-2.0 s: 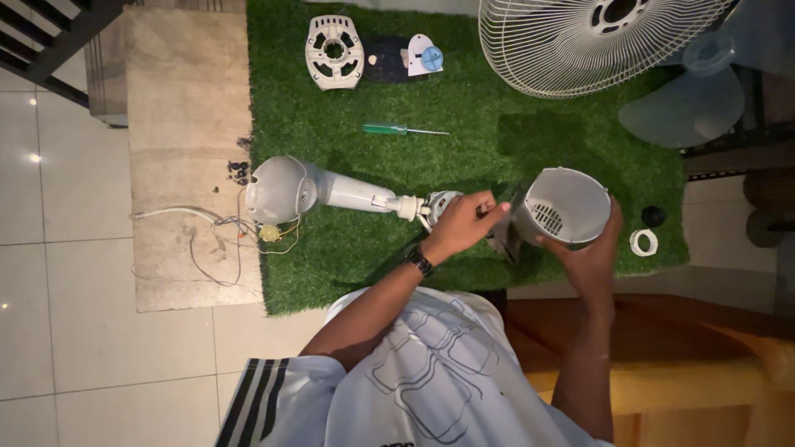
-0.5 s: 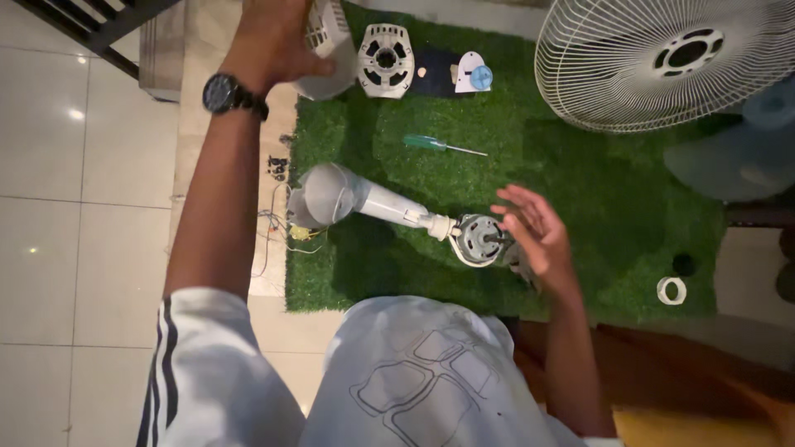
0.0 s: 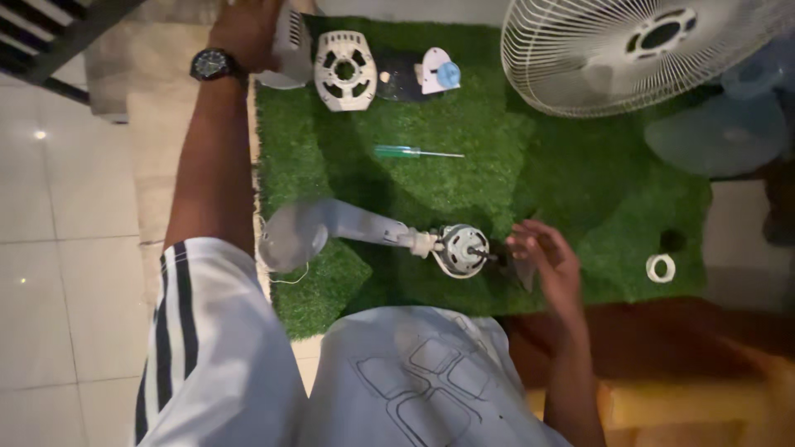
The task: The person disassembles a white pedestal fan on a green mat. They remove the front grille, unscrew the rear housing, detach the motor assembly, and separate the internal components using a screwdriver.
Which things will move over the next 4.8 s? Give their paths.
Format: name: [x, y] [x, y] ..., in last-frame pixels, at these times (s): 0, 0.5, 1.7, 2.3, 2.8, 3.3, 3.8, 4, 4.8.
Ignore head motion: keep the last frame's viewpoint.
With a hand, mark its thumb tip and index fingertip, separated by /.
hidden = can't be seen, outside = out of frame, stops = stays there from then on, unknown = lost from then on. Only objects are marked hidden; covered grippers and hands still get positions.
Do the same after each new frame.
white fan body with motor: [360, 227] [360, 227] [347, 215] [356, 185] [362, 207] [370, 215] [365, 226] [387, 235] [391, 237]
left hand: [274, 66]/outside [285, 51]/[272, 13] [304, 248]/[287, 218] [317, 253]/[297, 236] [319, 261]/[308, 253] [355, 258]/[331, 251] [461, 216]/[451, 195] [511, 231]/[500, 171] [487, 204]/[498, 185]
right hand: [530, 241]/[526, 225] [517, 225]/[511, 216] [460, 223]/[449, 242] [463, 214]/[469, 175] [451, 228]/[469, 167] [453, 236]/[479, 173] [469, 236]/[488, 184] [476, 238]/[493, 190] [493, 245]/[500, 224]

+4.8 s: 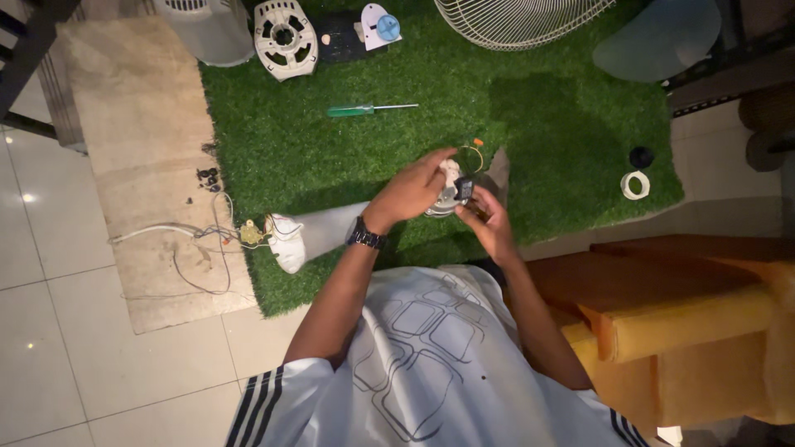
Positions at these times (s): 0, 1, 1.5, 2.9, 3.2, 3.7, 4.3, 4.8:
white fan body with motor: [348, 223] [326, 241] [324, 242] [335, 223] [336, 222] [340, 222] [390, 206] [352, 220]
green-handled screwdriver: [371, 109] [371, 109] [371, 109] [390, 36] [530, 79] [518, 153] [464, 184] [472, 185]
left hand: [441, 171]/[450, 150] [450, 221]/[453, 171] [445, 220]/[445, 168] [439, 206]/[436, 146] [439, 206]/[434, 149] [443, 205]/[434, 152] [402, 231]/[382, 167] [318, 258]/[299, 209]
right hand: [459, 211]/[464, 188] [626, 214]/[629, 215] [611, 137]/[610, 143] [383, 48]/[377, 22] [560, 35]/outside [486, 154]/[498, 135] [448, 207]/[439, 151] [448, 213]/[445, 155]

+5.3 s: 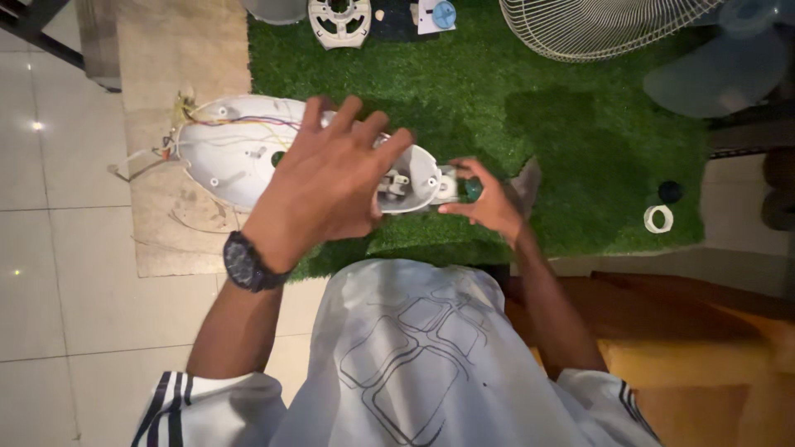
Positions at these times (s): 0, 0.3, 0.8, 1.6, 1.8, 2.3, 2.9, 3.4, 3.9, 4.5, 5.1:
white fan body with motor: [298, 155] [297, 148] [294, 143] [293, 142] [291, 139] [296, 143] [299, 143] [312, 136] [294, 139] stops
green-handled screwdriver: [473, 189] [524, 164] [464, 135] [451, 150] [448, 154] [440, 163] [439, 179] [438, 178] [438, 177] [432, 167] [433, 178]
left hand: [367, 203]/[402, 136] [376, 200]/[407, 131] [410, 211]/[413, 134] [408, 216]/[408, 127] [405, 216]/[395, 126] [408, 223]/[410, 135] [400, 237]/[412, 157] [410, 236]/[428, 157] [397, 238]/[409, 157] stops
right hand: [444, 211]/[455, 166] [499, 154]/[503, 175] [484, 99]/[461, 136] [417, 120]/[411, 128] [423, 143]/[430, 117] [442, 181]/[417, 131] [426, 194]/[408, 154] [440, 200]/[441, 154] [430, 202]/[412, 154] [427, 200]/[430, 153] [431, 201]/[409, 170]

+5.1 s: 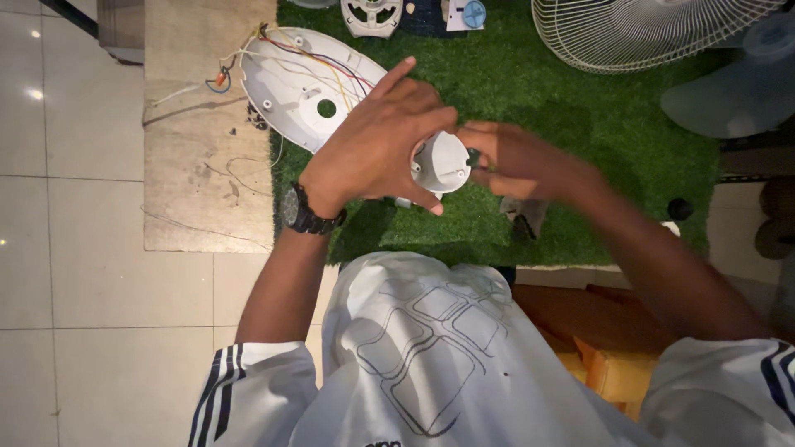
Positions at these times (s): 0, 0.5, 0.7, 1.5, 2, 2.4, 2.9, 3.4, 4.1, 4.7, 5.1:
green-handled screwdriver: [473, 156] [470, 144] [475, 145] [480, 144] [487, 146] [491, 144] [503, 133] [488, 149] [499, 158] stops
left hand: [432, 209]/[450, 131] [432, 208]/[448, 130] [431, 208]/[447, 129] [432, 210]/[447, 129] [431, 211]/[445, 125] [433, 209]/[443, 123] [437, 208]/[443, 126] [441, 197]/[441, 116] [441, 187]/[437, 109] [447, 194]/[440, 111] [449, 194]/[442, 112]
right hand: [466, 182]/[446, 149] [462, 179]/[457, 126] [470, 176]/[454, 126] [464, 173]/[455, 119] [467, 170]/[447, 104] [472, 168]/[462, 127] [479, 144]/[479, 130] [485, 160]/[496, 137] [428, 194]/[430, 186] [426, 182]/[424, 174] [428, 183]/[423, 172]

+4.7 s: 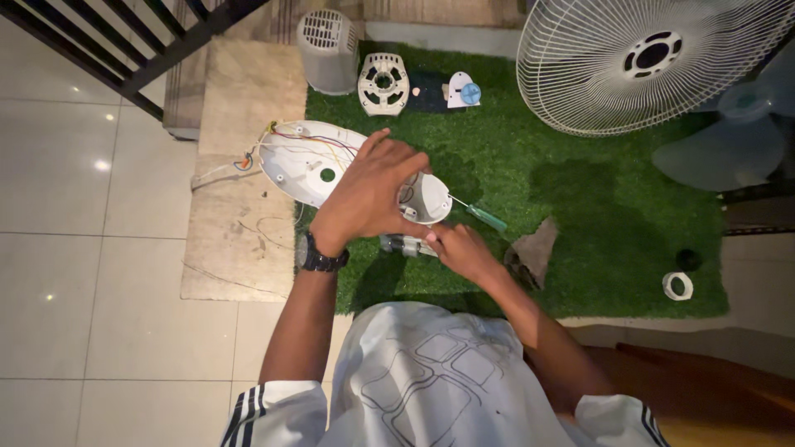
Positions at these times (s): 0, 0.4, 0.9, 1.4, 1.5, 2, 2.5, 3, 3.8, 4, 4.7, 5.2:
white fan body with motor: [339, 170] [340, 170] [340, 176] [338, 185] [337, 185] [337, 181] [331, 174] [355, 182] [348, 178] [346, 173] [364, 168] [369, 169]
small screw: hidden hidden [456, 176] [418, 177] [420, 175] [423, 175] [402, 141] [252, 216] hidden hidden hidden hidden
left hand: [433, 243]/[424, 175] [434, 243]/[426, 176] [444, 229]/[430, 172] [434, 200]/[429, 159] [428, 187]/[425, 162] [423, 181]/[423, 163] [399, 153]/[397, 127] [255, 220]/[247, 213] [258, 191]/[256, 189] [247, 186]/[241, 178] [437, 197]/[431, 190] [449, 200]/[439, 198]
right hand: [427, 238]/[426, 231] [429, 239]/[425, 229] [459, 189]/[463, 177] [423, 187]/[424, 172] [422, 184]/[423, 171] [422, 180]/[426, 173] [406, 186]/[415, 169] [406, 192]/[408, 186] [401, 194]/[403, 191] [398, 191]/[401, 186] [479, 194]/[479, 184] [456, 250]/[458, 238]

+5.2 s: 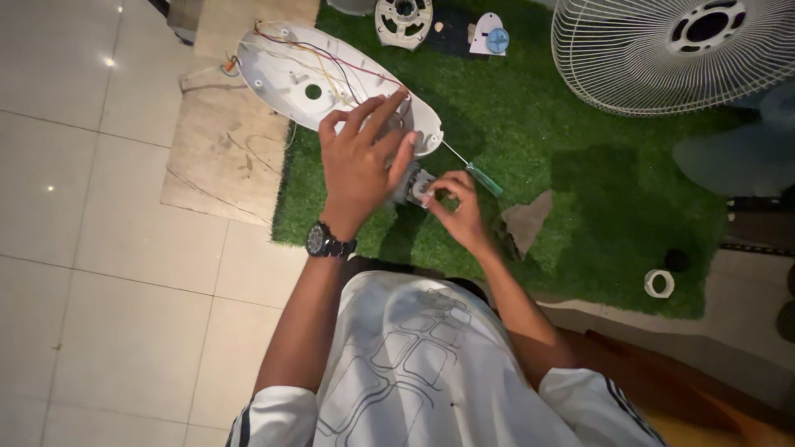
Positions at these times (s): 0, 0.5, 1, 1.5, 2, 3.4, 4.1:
white fan body with motor: [338, 94] [344, 93] [324, 97] [339, 182] [341, 196] [320, 258] [324, 260]
green-handled screwdriver: [472, 169] [472, 169] [472, 169] [472, 169] [472, 169] [481, 158] [533, 164]
left hand: [412, 138]/[401, 135] [439, 156]/[401, 150] [406, 167]/[383, 152] [299, 190]/[296, 187] [298, 192]/[263, 177] [444, 230]/[409, 182] [444, 224]/[423, 200]
right hand: [428, 202]/[432, 189] [426, 218]/[442, 174] [421, 206]/[430, 171] [449, 211]/[451, 162] [440, 210]/[450, 158] [496, 168]/[502, 157] [611, 147]/[541, 162]

